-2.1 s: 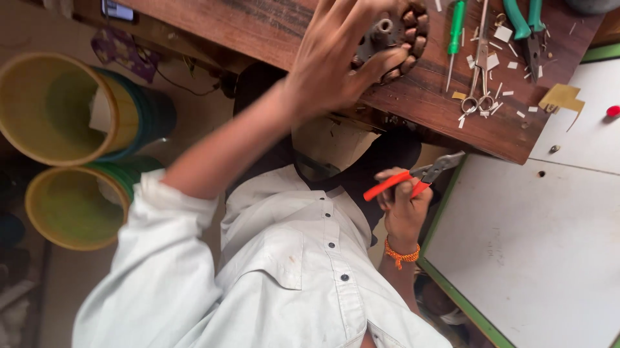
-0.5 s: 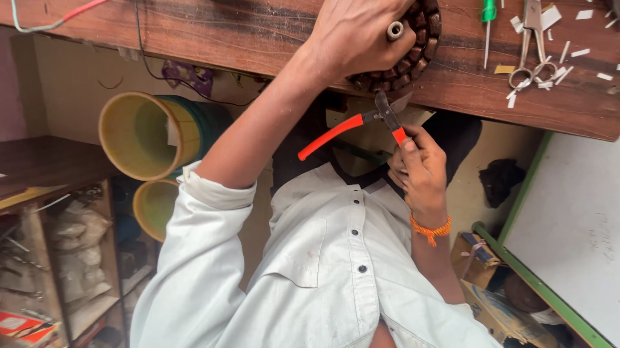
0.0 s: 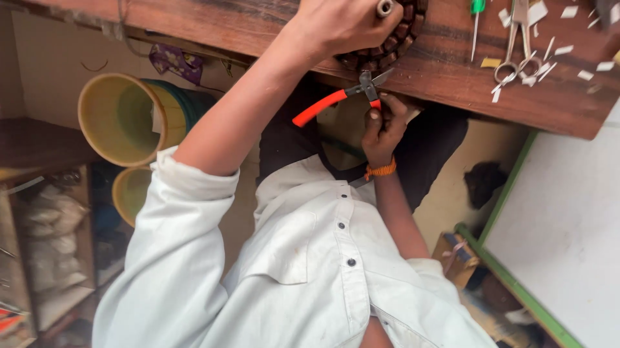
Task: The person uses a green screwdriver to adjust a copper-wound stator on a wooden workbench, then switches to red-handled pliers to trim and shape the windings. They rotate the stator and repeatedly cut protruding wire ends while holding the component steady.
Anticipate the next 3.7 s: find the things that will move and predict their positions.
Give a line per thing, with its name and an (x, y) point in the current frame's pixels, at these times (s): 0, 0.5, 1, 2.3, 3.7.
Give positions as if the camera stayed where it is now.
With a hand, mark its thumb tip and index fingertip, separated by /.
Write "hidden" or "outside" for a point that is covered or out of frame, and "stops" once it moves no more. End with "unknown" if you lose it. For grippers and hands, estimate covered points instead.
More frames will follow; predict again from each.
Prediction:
red-handled cutting pliers: (366, 88) (373, 83) (357, 83) (343, 89) (412, 123)
copper-wound stator: (383, 22) (382, 10) (365, 8) (391, 4) (359, 10)
right hand: (377, 105)/(387, 91) (392, 109)/(395, 81) (371, 125)/(366, 88) (319, 123)/(315, 116) (418, 143)/(430, 108)

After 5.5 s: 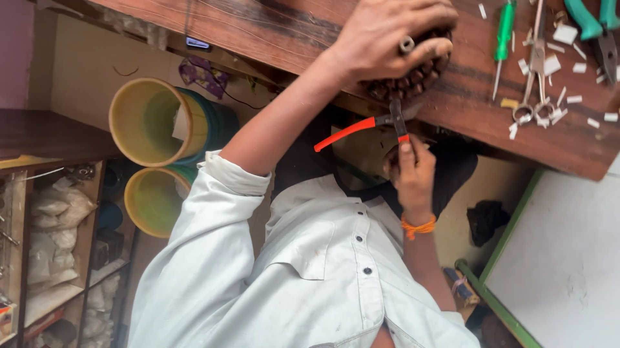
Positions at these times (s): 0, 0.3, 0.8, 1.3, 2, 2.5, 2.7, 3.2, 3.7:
red-handled cutting pliers: (394, 120) (392, 110) (399, 103) (423, 113) (462, 150) (449, 103) (483, 87) (433, 101) (421, 109)
copper-wound stator: (407, 56) (413, 53) (407, 35) (443, 39) (485, 53) (448, 13) outside (428, 12) (432, 31)
cylindrical metal bearing stand: hidden hidden hidden outside (399, 36) (399, 36) (399, 36) hidden hidden
left hand: (441, 47)/(447, 17) (451, 55)/(462, 21) unknown
right hand: (407, 142)/(393, 136) (397, 133)/(385, 136) (407, 120)/(394, 125) (436, 124)/(418, 139) (480, 160)/(454, 183) (475, 104)/(452, 136) (503, 92)/(478, 124) (462, 117)/(431, 116) (454, 136)/(434, 113)

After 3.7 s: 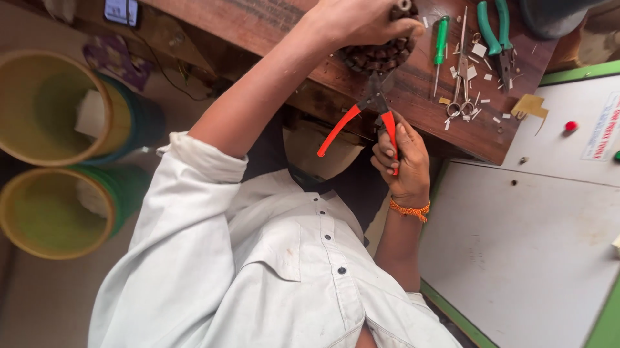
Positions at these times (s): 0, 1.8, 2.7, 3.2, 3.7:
red-handled cutting pliers: (374, 101) (361, 94) (369, 101) (374, 103) (363, 96)
copper-wound stator: (378, 34) (371, 31) (371, 31) (370, 49) (373, 36)
left hand: (421, 28)/(395, 11) (345, 90)/(324, 64) (353, 95)/(349, 60) (409, 44)/(392, 18) (386, 39)/(367, 11)
right hand: (403, 124)/(383, 105) (376, 142)/(366, 104) (382, 135)/(382, 110) (389, 131)/(391, 108) (394, 128)/(376, 106)

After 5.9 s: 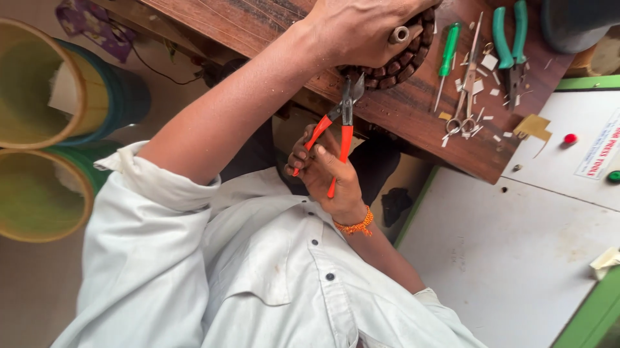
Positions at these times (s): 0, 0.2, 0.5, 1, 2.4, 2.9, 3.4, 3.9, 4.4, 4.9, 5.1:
red-handled cutting pliers: (346, 106) (351, 108) (369, 114) (467, 186) (433, 160) (405, 154) (410, 167) (375, 136) (346, 103) (351, 100) (352, 88)
copper-wound stator: (389, 46) (392, 44) (396, 40) (376, 21) (376, 21) (376, 21) (376, 21) (376, 21) (376, 21) (376, 21) (370, 22)
right hand: (319, 147)/(308, 136) (329, 150)/(317, 142) (349, 155)/(347, 151) (446, 194)/(414, 178) (432, 180)/(441, 167) (402, 173)/(415, 163) (404, 175)/(413, 165) (388, 169)/(381, 150) (362, 134)/(349, 111) (375, 132)/(355, 114) (374, 120)/(354, 100)

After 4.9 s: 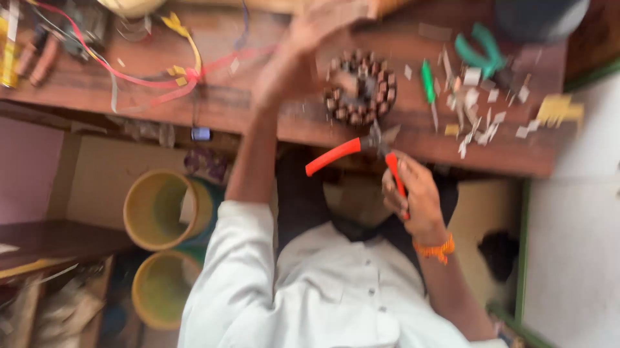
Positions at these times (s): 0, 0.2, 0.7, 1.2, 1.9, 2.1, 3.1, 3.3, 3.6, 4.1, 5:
red-handled cutting pliers: (374, 143) (371, 134) (372, 137) (366, 134) (358, 133) (357, 131) (375, 126) (376, 132) (381, 137) (381, 138) (372, 144)
right hand: (403, 161)/(383, 153) (398, 151)/(378, 143) (396, 154)/(379, 145) (378, 150)/(381, 138) (383, 145)/(371, 135) (384, 145)/(370, 137) (398, 145)/(388, 132) (394, 153)/(386, 141) (401, 159)/(393, 148) (400, 166)/(396, 141) (375, 179)/(352, 164)

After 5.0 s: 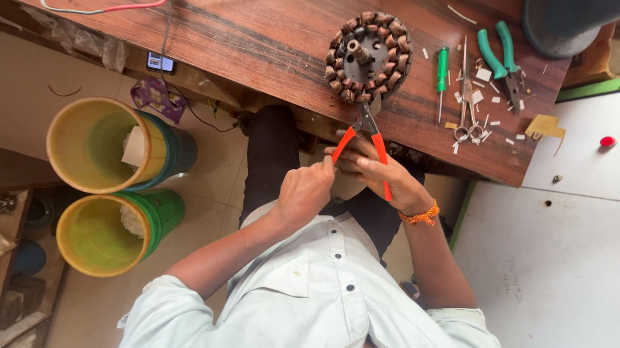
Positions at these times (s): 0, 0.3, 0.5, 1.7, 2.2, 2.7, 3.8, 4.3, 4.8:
red-handled cutting pliers: (365, 123) (363, 126) (363, 123) (354, 129) (398, 170) (411, 161) (384, 127) (379, 122) (366, 124)
copper-wound stator: (368, 58) (369, 61) (378, 64) (382, 68) (377, 68) hidden (380, 66) (375, 63) (375, 62)
left hand: (327, 173)/(324, 171) (368, 98)/(364, 14) (405, 75)/(408, 9) (388, 58)/(427, 44) (402, 71)/(450, 33) unknown
right hand: (365, 161)/(340, 140) (351, 160)/(337, 140) (357, 157)/(334, 139) (333, 153)/(340, 152) (379, 186)/(376, 175) (426, 181)/(414, 160) (399, 148)/(390, 133) (395, 142)/(387, 129) (379, 140)/(382, 129)

